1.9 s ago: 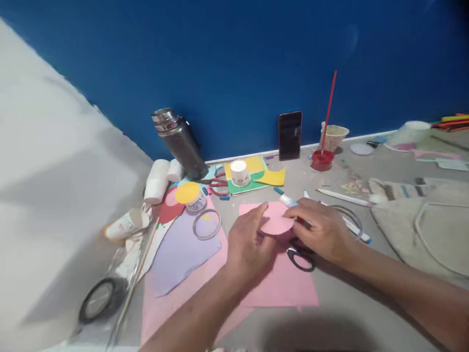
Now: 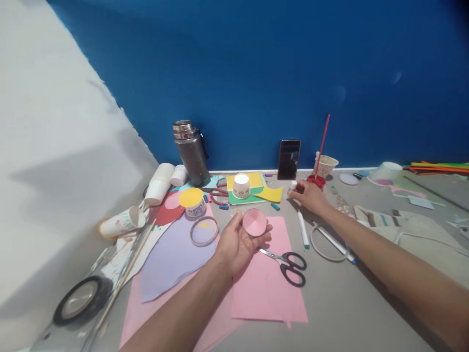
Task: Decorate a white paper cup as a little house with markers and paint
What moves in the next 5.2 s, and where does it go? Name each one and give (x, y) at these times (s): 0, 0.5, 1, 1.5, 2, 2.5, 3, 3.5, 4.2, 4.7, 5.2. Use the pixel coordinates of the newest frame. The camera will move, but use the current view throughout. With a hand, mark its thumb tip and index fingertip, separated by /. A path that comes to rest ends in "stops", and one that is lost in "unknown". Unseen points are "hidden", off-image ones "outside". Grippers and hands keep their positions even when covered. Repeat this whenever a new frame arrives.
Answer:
pink paper circle: (254, 222) (262, 223) (264, 235) (258, 230) (259, 232) (261, 232) stops
white and blue glue tube: (294, 187) (292, 189) (292, 189) (294, 185) (274, 232) (269, 231) (273, 229) (270, 226) (272, 233) (274, 229) (272, 233)
left hand: (242, 210)/(257, 215) (245, 208)/(261, 214) (261, 221)/(272, 223) (254, 223)/(260, 215) (263, 228)/(266, 224) (263, 230)/(272, 232) (263, 233)/(274, 229) unknown
right hand: (289, 192)/(293, 193) (284, 221)/(280, 216) (298, 214)/(299, 220) (291, 190)/(295, 192) (270, 237)/(272, 232) (268, 232)/(273, 234) (267, 230)/(273, 232) (271, 226)/(278, 238) (266, 232)/(278, 236) (267, 231)/(277, 233) (268, 232)/(278, 238)

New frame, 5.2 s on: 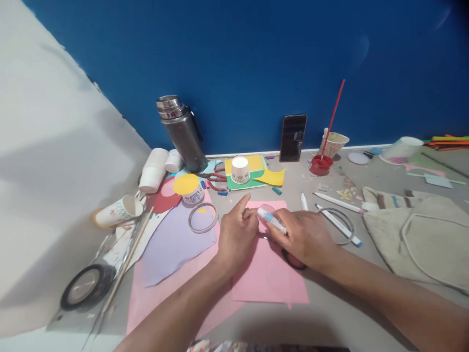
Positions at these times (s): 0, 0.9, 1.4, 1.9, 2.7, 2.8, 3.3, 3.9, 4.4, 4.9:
left hand: (254, 215)/(254, 196) (256, 215)/(254, 196) (256, 214)/(253, 197) (259, 214)/(257, 199) (259, 211)/(271, 213) (259, 212)/(270, 211) (259, 210)/(268, 213) (260, 210)/(263, 214) (259, 212)/(260, 208) (260, 215)/(263, 215)

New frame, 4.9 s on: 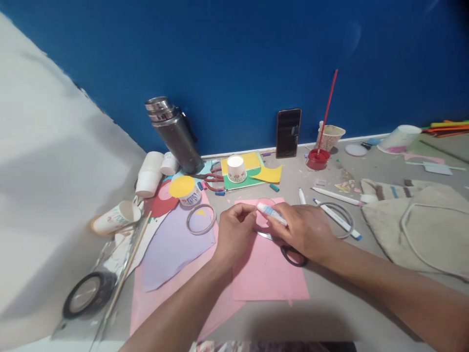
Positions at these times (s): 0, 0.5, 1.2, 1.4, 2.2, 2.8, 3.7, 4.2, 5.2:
pink paper circle: (262, 217) (262, 216) (264, 212) (268, 213) (289, 215) stops
white and blue glue tube: (272, 213) (274, 210) (285, 188) (291, 180) (292, 177) (300, 174) (287, 188) (299, 194) (296, 203)
small white printed paper cup: (236, 168) (236, 168) (236, 168) (236, 168) (236, 168) (241, 165) (259, 194) (257, 203) (257, 201)
left hand: (257, 214)/(260, 214) (258, 220)/(264, 209) (260, 217)/(258, 208) (260, 216)/(258, 211) (239, 189)/(230, 194) (243, 161)/(238, 154) (251, 186)/(254, 186) (249, 189)/(251, 204) (248, 188)/(246, 206)
right hand: (267, 215)/(276, 214) (268, 212)/(276, 210) (281, 191)/(285, 196) (287, 182)/(292, 193) (291, 176)/(290, 189) (292, 175)/(294, 184) (288, 179)/(286, 200) (293, 195)/(292, 194) (288, 203)/(287, 205)

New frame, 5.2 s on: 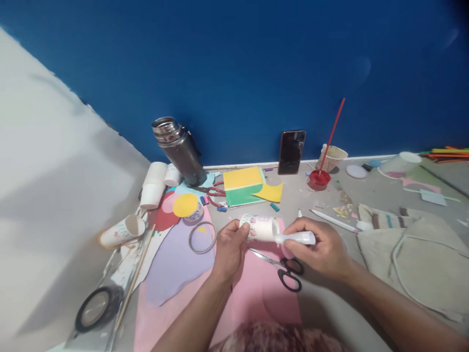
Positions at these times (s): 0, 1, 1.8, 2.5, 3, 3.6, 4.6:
white and blue glue tube: (297, 238) (297, 229) (303, 214) (300, 240) (300, 244) (303, 232) (310, 218)
small white printed paper cup: (259, 229) (260, 229) (267, 234) (264, 234) (262, 233) (260, 233) (274, 244)
left hand: (252, 222)/(249, 234) (256, 223)/(248, 240) (260, 231)/(254, 244) (255, 224)/(253, 231) (253, 222)/(255, 223) (249, 222)/(253, 220) (263, 231)/(262, 236)
right hand: (290, 236)/(288, 237) (289, 228)/(285, 225) (296, 217)/(294, 216) (292, 240)/(287, 241) (289, 245)/(287, 244) (294, 236)/(290, 232) (300, 218)/(301, 221)

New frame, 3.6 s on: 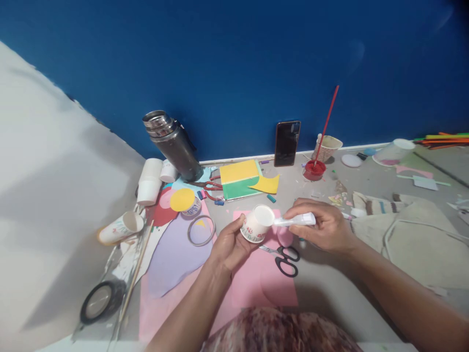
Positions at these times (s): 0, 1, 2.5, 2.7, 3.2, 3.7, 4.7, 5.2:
white and blue glue tube: (297, 220) (315, 206) (308, 210) (310, 213) (316, 225) (313, 223) (282, 217) (284, 215)
small white printed paper cup: (257, 224) (271, 233) (260, 223) (260, 223) (266, 232) (265, 228) (246, 216) (245, 216)
left hand: (246, 214)/(250, 212) (258, 221)/(258, 226) (249, 213)/(250, 216) (247, 214)/(251, 213) (257, 218)/(262, 222) (253, 216)/(257, 219) (233, 210)/(237, 203) (231, 210)/(236, 203)
right hand: (288, 224)/(284, 221) (294, 207)/(295, 210) (293, 209)/(293, 208) (293, 211)/(292, 208) (292, 221)/(290, 217) (291, 218)/(291, 219) (284, 215)/(283, 218) (286, 227)/(290, 236)

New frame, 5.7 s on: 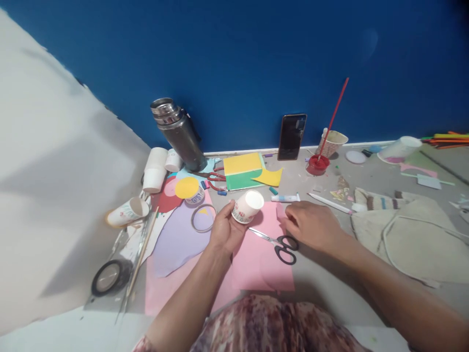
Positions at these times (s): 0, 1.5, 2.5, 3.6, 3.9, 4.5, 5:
pink paper circle: (281, 214) (269, 218) (269, 218) (270, 211) (270, 207) (258, 220) (256, 227)
small white printed paper cup: (248, 206) (265, 226) (264, 227) (264, 223) (268, 222) (269, 212) (264, 216)
left hand: (235, 200)/(239, 194) (257, 212)/(268, 210) (255, 210)/(266, 206) (251, 206)/(260, 207) (275, 232)/(252, 191) (262, 213)/(258, 200) (251, 203)/(253, 202)
right hand: (285, 215)/(292, 224) (276, 228)/(263, 201) (276, 229)/(263, 203) (263, 230)/(265, 201) (265, 226)/(265, 203) (269, 228)/(267, 191) (273, 216)/(265, 213)

